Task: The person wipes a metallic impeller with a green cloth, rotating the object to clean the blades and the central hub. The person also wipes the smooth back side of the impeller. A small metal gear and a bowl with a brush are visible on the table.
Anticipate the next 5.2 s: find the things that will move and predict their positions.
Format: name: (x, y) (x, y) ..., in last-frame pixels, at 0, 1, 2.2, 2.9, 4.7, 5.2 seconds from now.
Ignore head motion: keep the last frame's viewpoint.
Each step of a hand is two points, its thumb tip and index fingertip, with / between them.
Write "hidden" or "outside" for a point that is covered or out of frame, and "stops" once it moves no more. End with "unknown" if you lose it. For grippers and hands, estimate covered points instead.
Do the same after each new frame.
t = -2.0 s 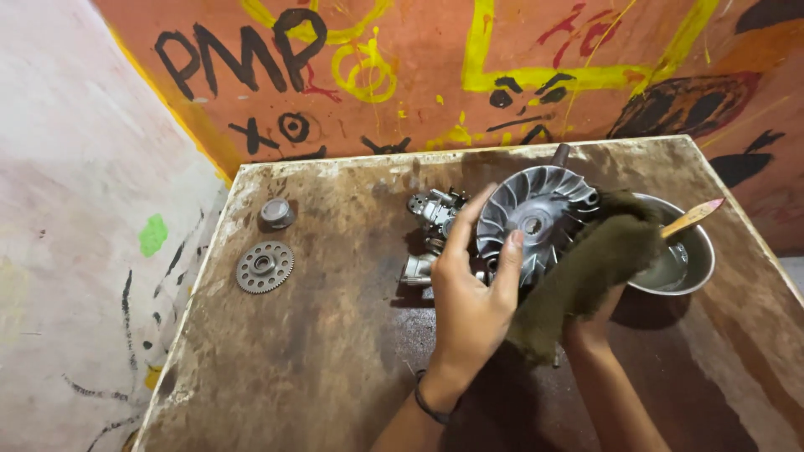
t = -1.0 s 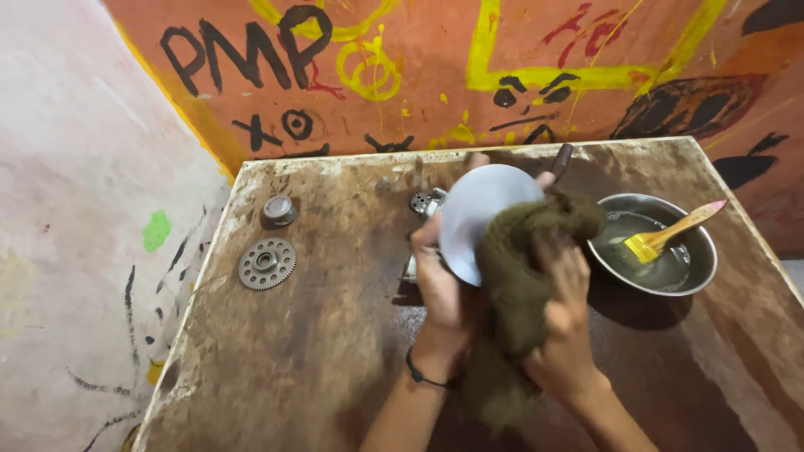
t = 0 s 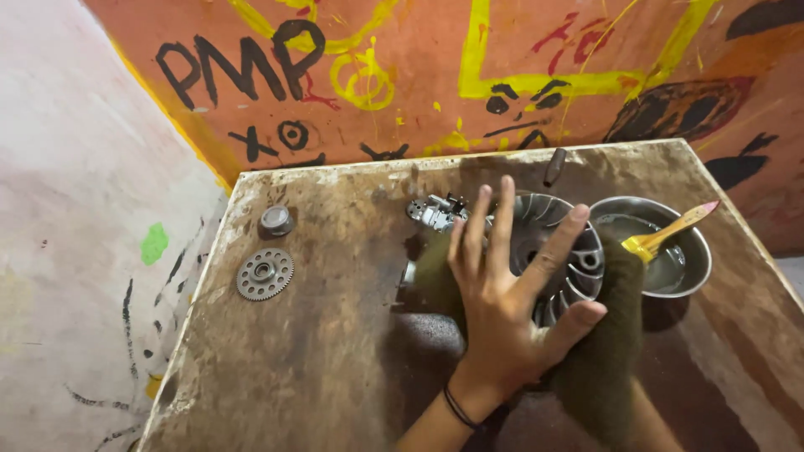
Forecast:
silver finned impeller: (543, 257) (501, 272) (488, 238) (474, 251) (502, 264) (508, 293)
dark green cloth: (594, 329) (552, 318) (518, 335) (526, 319) (510, 359) hidden
left hand: (595, 299)/(574, 218) (454, 249)/(510, 219) (502, 278)/(504, 224) (429, 245)/(488, 178) (464, 310)/(530, 224) (451, 338)/(517, 229)
right hand: (587, 261)/(577, 221) (594, 278)/(576, 259) (517, 304)/(513, 280) (542, 346)/(524, 314) (539, 395)/(524, 339) unknown

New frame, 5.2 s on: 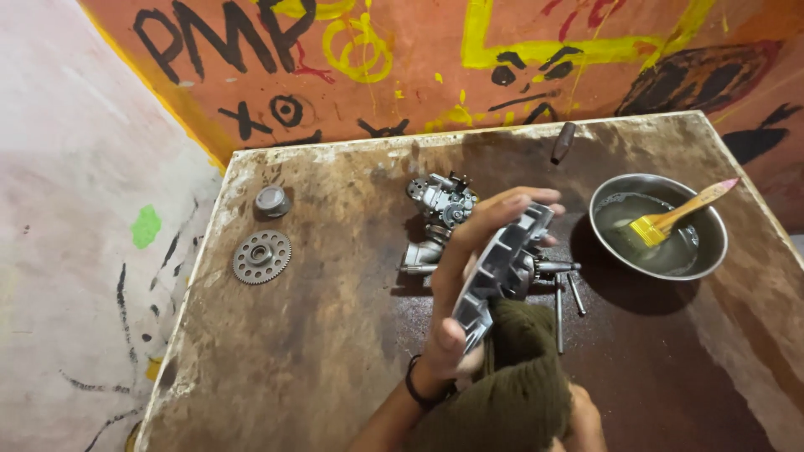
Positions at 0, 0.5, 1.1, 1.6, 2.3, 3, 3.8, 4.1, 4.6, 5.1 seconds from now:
silver finned impeller: (505, 272) (479, 252) (468, 247) (485, 248) (495, 260) (489, 251) (485, 257) (484, 257) (511, 265) (519, 269)
dark green cloth: hidden hidden (491, 344) (492, 338) (526, 334) (507, 316) (522, 320) (506, 323) (531, 323) (533, 326)
left hand: (442, 323)/(515, 202) (389, 260)/(494, 170) (390, 245)/(484, 171) (426, 239)/(512, 178) (421, 297)/(519, 194) (405, 255)/(507, 182) (403, 242)/(510, 190) (403, 250)/(512, 194) (452, 251)/(537, 219) (454, 261)/(523, 244)

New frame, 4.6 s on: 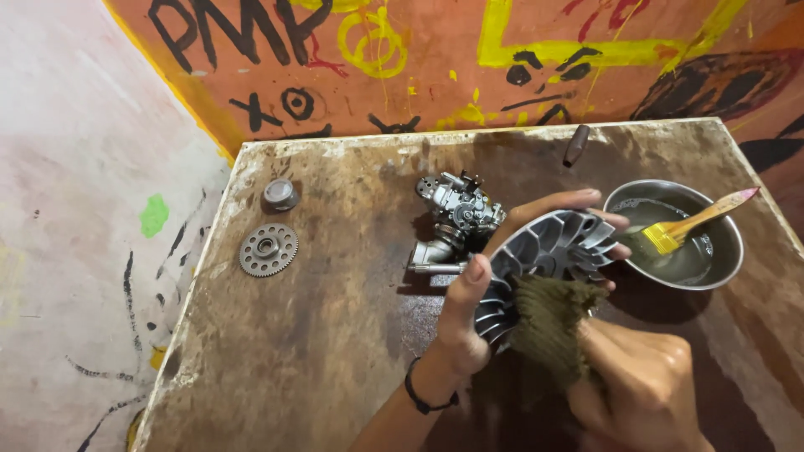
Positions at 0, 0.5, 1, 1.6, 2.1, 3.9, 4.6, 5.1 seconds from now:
silver finned impeller: (540, 266) (543, 271) (542, 275) (509, 255) (510, 259) (496, 249) (507, 250) (514, 251)
dark green cloth: (550, 326) (552, 329) (556, 332) (529, 336) (525, 326) (597, 360) (523, 325) (542, 313)
left hand: (481, 249)/(567, 220) (478, 260)/(547, 246) (474, 259)/(536, 251) (424, 238)/(527, 188) (427, 259)/(531, 185) (410, 246)/(510, 196) (428, 221)/(532, 181) (453, 240)/(544, 181)
right hand: (580, 365)/(569, 333) (580, 371)/(567, 340) (588, 373)/(560, 323) (558, 380)/(554, 311) (540, 369)/(534, 326) outside/(548, 396) (555, 370)/(529, 302) (571, 337)/(576, 274)

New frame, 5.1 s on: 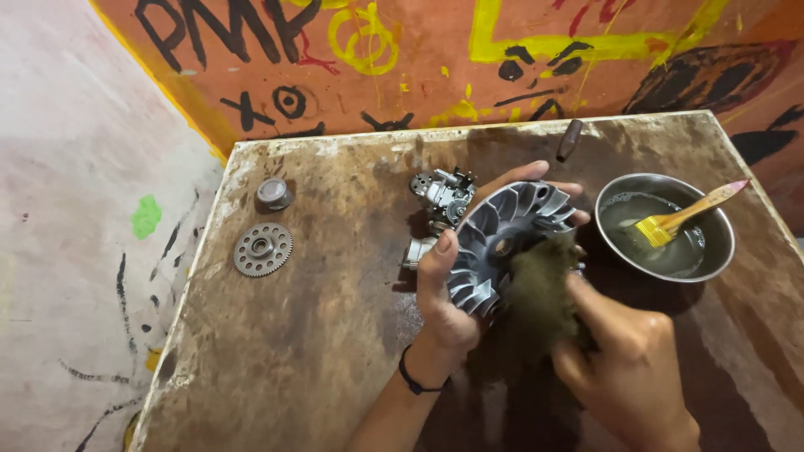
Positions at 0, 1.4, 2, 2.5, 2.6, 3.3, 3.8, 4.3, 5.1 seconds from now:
silver finned impeller: (507, 245) (511, 248) (512, 249) (507, 245) (494, 245) (470, 243) (502, 267) (508, 265) (490, 258)
dark green cloth: (536, 308) (538, 307) (537, 306) (510, 316) (504, 325) (571, 319) (548, 334) (540, 335) (538, 338)
left hand: (446, 235)/(537, 175) (446, 270)/(530, 184) (455, 268)/(540, 186) (462, 242)/(543, 186) (434, 242)/(522, 176) (366, 219)/(474, 165) (415, 264)/(511, 208) (438, 261)/(529, 206) (401, 246)/(491, 213)
right hand: (566, 331)/(569, 268) (554, 354)/(543, 292) (559, 350)/(539, 292) (542, 365)/(529, 319) (550, 363)/(546, 325) (607, 271)/(587, 225) (543, 288)/(518, 246) (563, 287)/(538, 267) (562, 297)/(533, 272)

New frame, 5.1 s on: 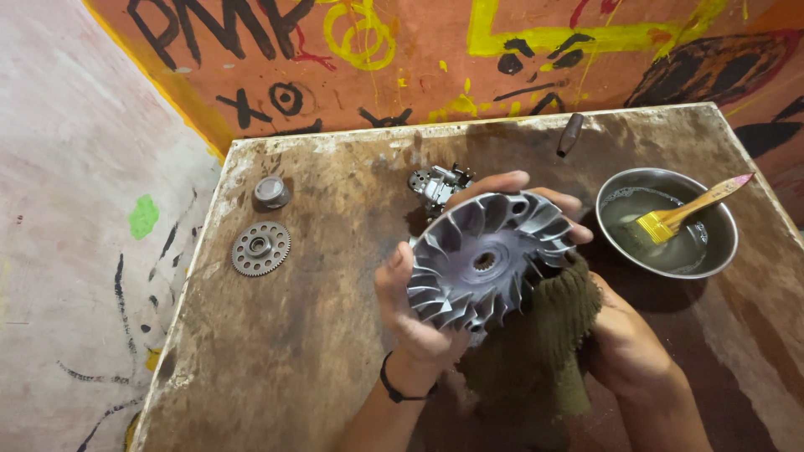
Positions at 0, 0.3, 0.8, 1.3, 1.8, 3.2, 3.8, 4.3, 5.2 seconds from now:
silver finned impeller: (489, 260) (452, 243) (474, 243) (477, 242) (472, 245) (432, 221) (435, 234) (408, 243) (484, 238)
dark green cloth: (540, 339) (534, 321) (595, 280) (537, 280) (542, 305) (526, 298) (531, 329) (500, 366) (521, 314)
left hand: (396, 249)/(490, 213) (367, 236)/(476, 182) (378, 225)/(485, 170) (407, 229)/(501, 165) (390, 234)/(495, 167) (341, 212)/(414, 137) (340, 239)/(423, 163) (301, 271)/(374, 176) (448, 198)/(517, 171)
right hand: (565, 298)/(535, 272) (569, 277)/(548, 249) (586, 280)/(625, 243) (534, 295)/(531, 243) (552, 331)/(551, 262) (515, 316)/(508, 270) (525, 350)/(516, 302) (490, 385)/(479, 332) (510, 313)/(499, 273)

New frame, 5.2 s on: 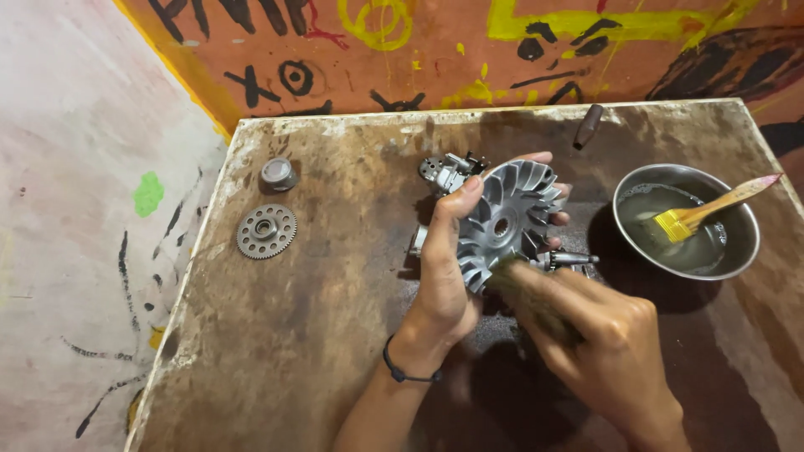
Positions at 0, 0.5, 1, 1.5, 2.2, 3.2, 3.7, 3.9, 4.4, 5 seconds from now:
silver finned impeller: (505, 227) (521, 236) (530, 235) (530, 235) (496, 231) (559, 252) (582, 266) (581, 265) (610, 277) (595, 271)
dark green cloth: (538, 308) (577, 322) (571, 323) (573, 326) (578, 344) (574, 338) (642, 319) (602, 339) (678, 316) (660, 317)
left hand: (470, 183)/(543, 158) (471, 184)/(562, 169) (485, 210)/(560, 166) (490, 210)/(560, 165) (410, 215)/(508, 151) (496, 253)/(581, 195) (517, 233)/(608, 192) (531, 232)/(627, 204) (557, 244)/(657, 215) (545, 232)/(635, 206)
right hand: (525, 307)/(517, 264) (543, 303)/(562, 274) (533, 302)/(532, 270) (544, 308)/(536, 281) (543, 328)/(542, 296) (545, 301)/(566, 286) (595, 293)/(610, 267) (578, 307)/(587, 279) (622, 282)/(645, 264) (604, 295)/(618, 267)

